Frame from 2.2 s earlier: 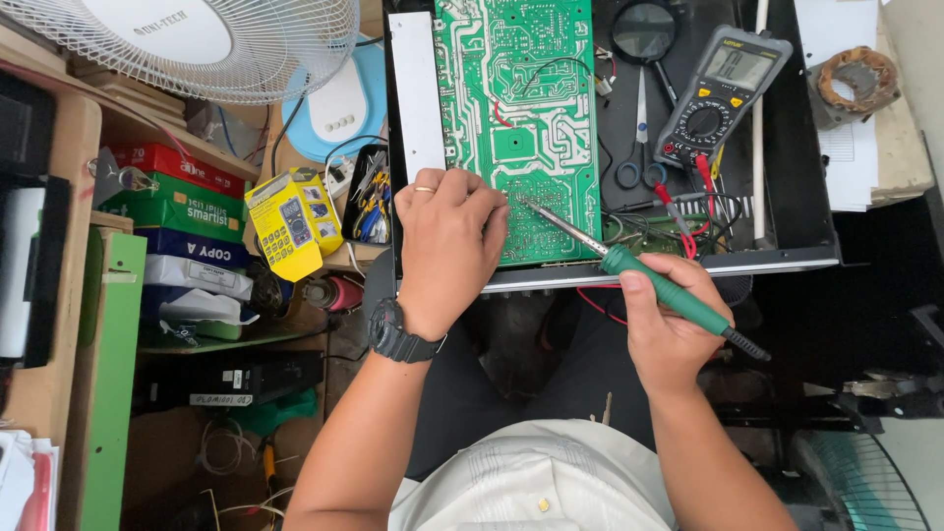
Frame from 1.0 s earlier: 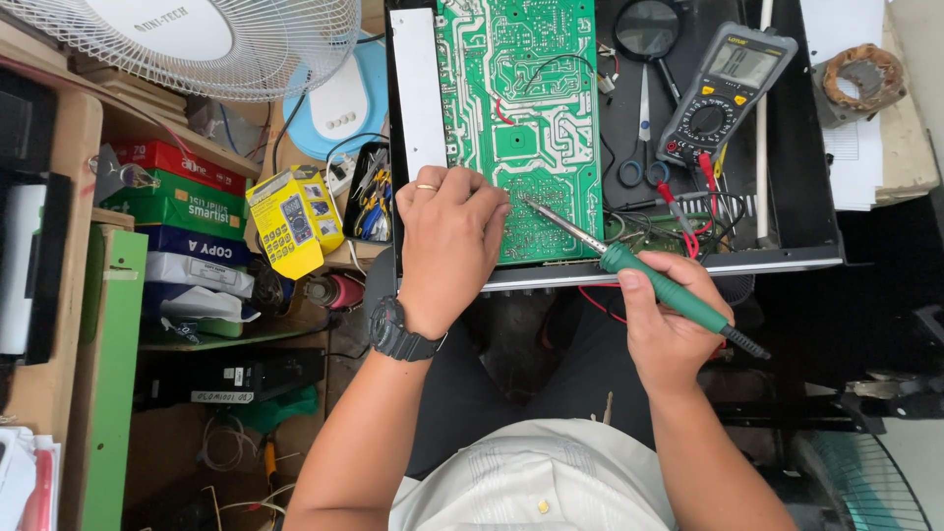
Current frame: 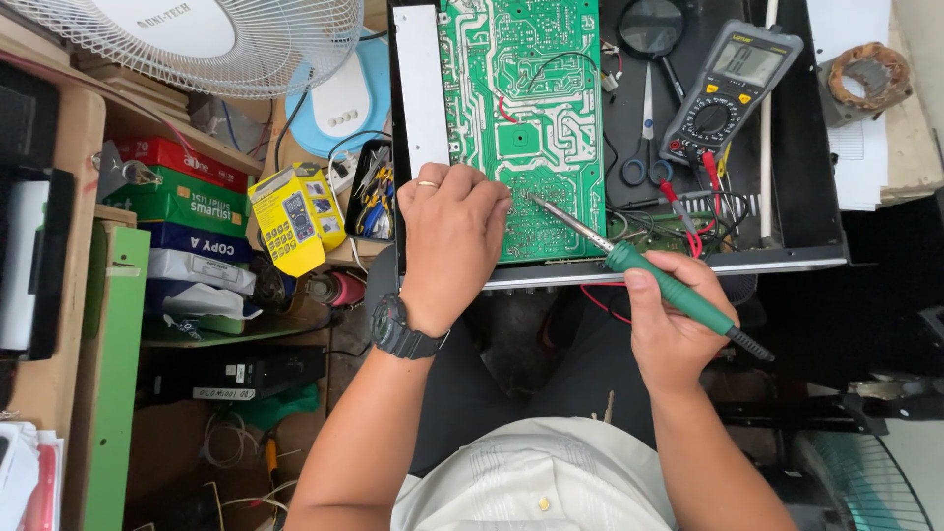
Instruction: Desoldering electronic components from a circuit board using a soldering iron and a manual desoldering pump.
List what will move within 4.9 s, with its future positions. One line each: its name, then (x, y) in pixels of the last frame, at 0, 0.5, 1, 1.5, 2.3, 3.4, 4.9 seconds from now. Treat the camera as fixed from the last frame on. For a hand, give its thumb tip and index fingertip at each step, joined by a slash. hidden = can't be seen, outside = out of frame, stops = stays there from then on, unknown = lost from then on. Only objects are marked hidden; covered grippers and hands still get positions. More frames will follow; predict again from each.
green soldering iron: (624, 258) (622, 256) (621, 256) (621, 255) (621, 256) (767, 260) (861, 285)
left hand: (506, 195)/(505, 197) (507, 194)/(505, 199) (507, 194)/(506, 197) (509, 193)/(510, 198) (510, 194)/(509, 198) (486, 148)/(480, 133) (581, 152)/(572, 159)
right hand: (637, 265)/(654, 255) (638, 262)/(651, 253) (635, 260)/(652, 249) (634, 260)/(649, 248) (635, 260)/(653, 249) (795, 277)/(807, 268) (897, 308)/(899, 297)

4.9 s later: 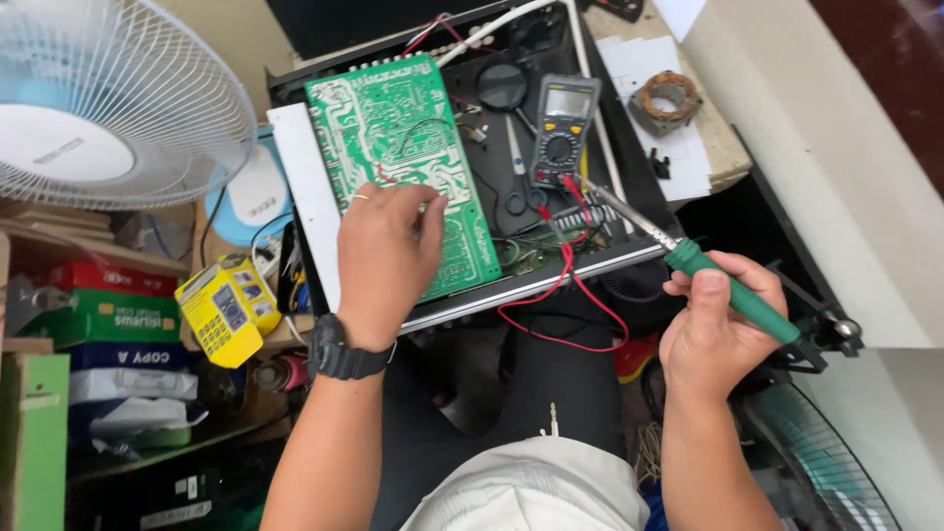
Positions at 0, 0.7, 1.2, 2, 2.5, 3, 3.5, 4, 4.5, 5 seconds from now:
green soldering iron: (686, 258) (760, 253) (813, 261) (493, 189) (417, 125) (434, 139) (717, 105) (740, 93) (726, 62) (664, 105)
left hand: (440, 199)/(437, 206) (486, 218)/(487, 211) (616, 220)/(593, 223) (346, 222)/(340, 201) (331, 225)/(274, 186) (358, 244)/(276, 197) (363, 257)/(290, 218) (327, 252)/(288, 226) (330, 247)/(286, 230) (351, 248)/(284, 218)
right hand: (711, 270)/(718, 261) (778, 285)/(789, 270) (793, 290)/(797, 274) (518, 240)/(516, 236) (455, 199)/(446, 166) (461, 191)/(451, 169) (747, 94)/(733, 106) (735, 90)/(723, 117) (695, 63)/(715, 79) (566, 179)/(576, 154)

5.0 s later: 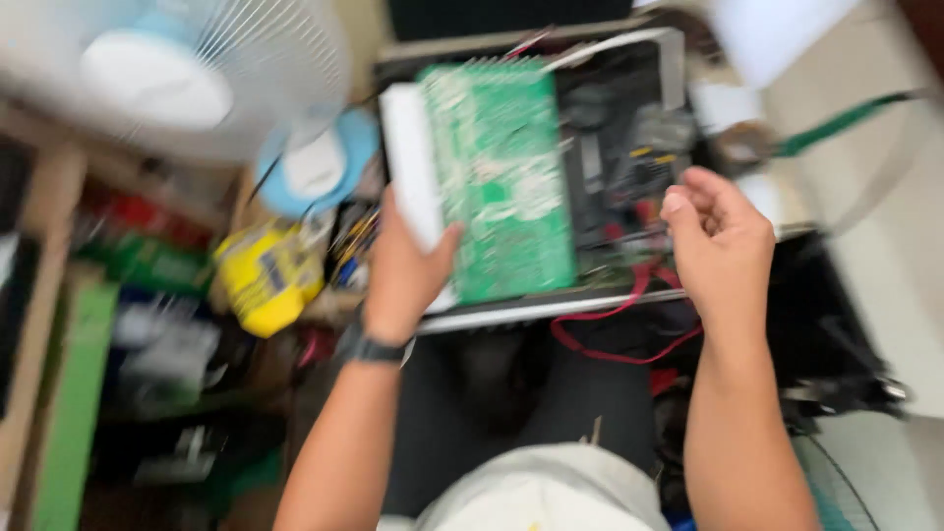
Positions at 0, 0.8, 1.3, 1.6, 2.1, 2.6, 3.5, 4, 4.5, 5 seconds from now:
green circuit board with heat sink: (484, 180) (481, 127) (483, 98) (487, 93) (488, 101) (498, 125) (498, 155) (499, 159) stops
green and silver desoldering pump: hidden hidden (450, 266) (449, 265) (460, 266) (638, 311) (602, 275) (599, 275) (611, 275) (602, 220)
left hand: (457, 222)/(394, 178) (423, 165)/(401, 172) (431, 136)/(407, 126) (425, 135)/(404, 126) (434, 135)/(405, 127) (442, 168)/(425, 140) (453, 199)/(406, 158) (457, 200)/(407, 156) (462, 205)/(408, 156) (587, 268)/(572, 183)
right hand: (677, 200)/(690, 178) (515, 300)/(508, 300) (451, 258)/(443, 259) (462, 262)/(454, 259) (472, 259)/(448, 256) (648, 318)/(646, 301) (582, 262)/(570, 241) (581, 264)/(569, 245) (597, 252)/(584, 231) (645, 214)/(612, 173)

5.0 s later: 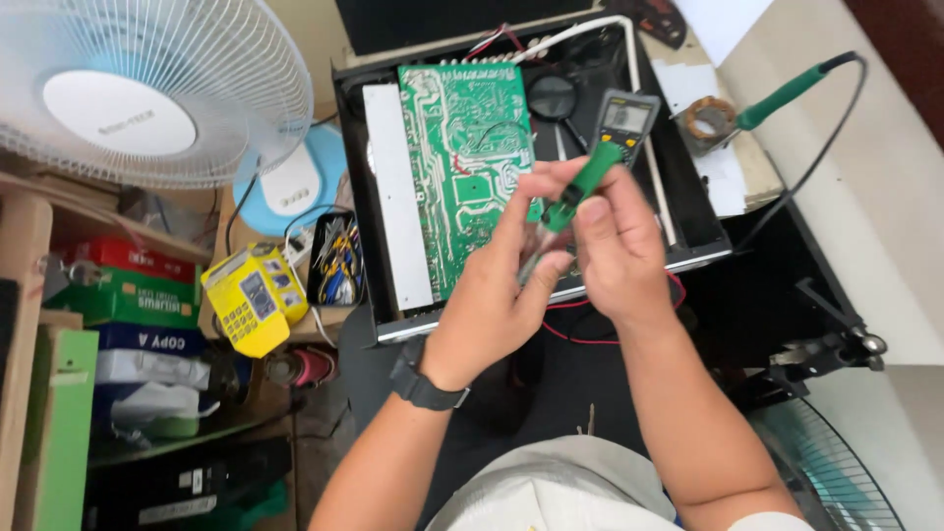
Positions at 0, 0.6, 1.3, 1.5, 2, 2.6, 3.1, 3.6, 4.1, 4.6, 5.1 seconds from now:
green soldering iron: (752, 117) (747, 121) (661, 190) (601, 209) (593, 198) (589, 201) (582, 204) stops
green and silver desoldering pump: (561, 211) (517, 203) (381, 209) (362, 215) (405, 207) (399, 217) (404, 218) stops
left hand: (555, 259)/(528, 181) (539, 231)/(541, 198) (407, 205)/(390, 197) (353, 215)/(372, 201) (423, 212)/(399, 177) (410, 213)/(398, 199) (418, 217)/(408, 201) (419, 216)/(409, 201) stops
right hand: (597, 199)/(562, 166) (733, 125)/(808, 99) (709, 194)/(696, 174) (636, 195)/(633, 195) (625, 183)/(627, 174) (620, 187)/(628, 169) (612, 189)/(620, 170) stops

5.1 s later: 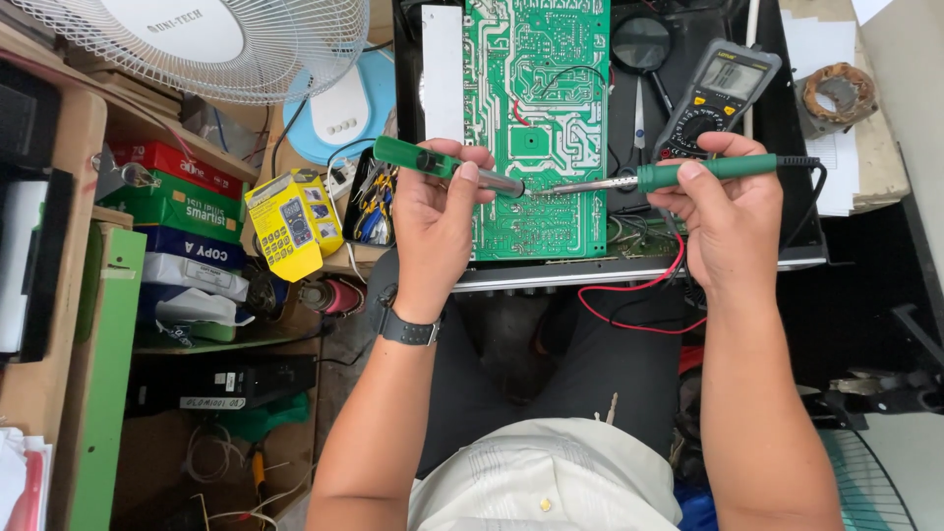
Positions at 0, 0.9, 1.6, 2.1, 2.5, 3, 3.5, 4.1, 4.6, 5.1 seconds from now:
green and silver desoldering pump: (453, 170) (460, 177) (462, 178) (464, 178) (467, 184) (490, 196) (393, 152) (435, 182) (490, 219) (453, 203)
left hand: (468, 170)/(460, 151) (475, 178)/(470, 161) (478, 178)/(476, 161) (479, 178)/(477, 162) (487, 185)/(482, 166) (506, 199)/(512, 182) (394, 148)/(392, 106) (340, 119)/(438, 205) (474, 166)/(510, 193) (408, 154)/(478, 163)

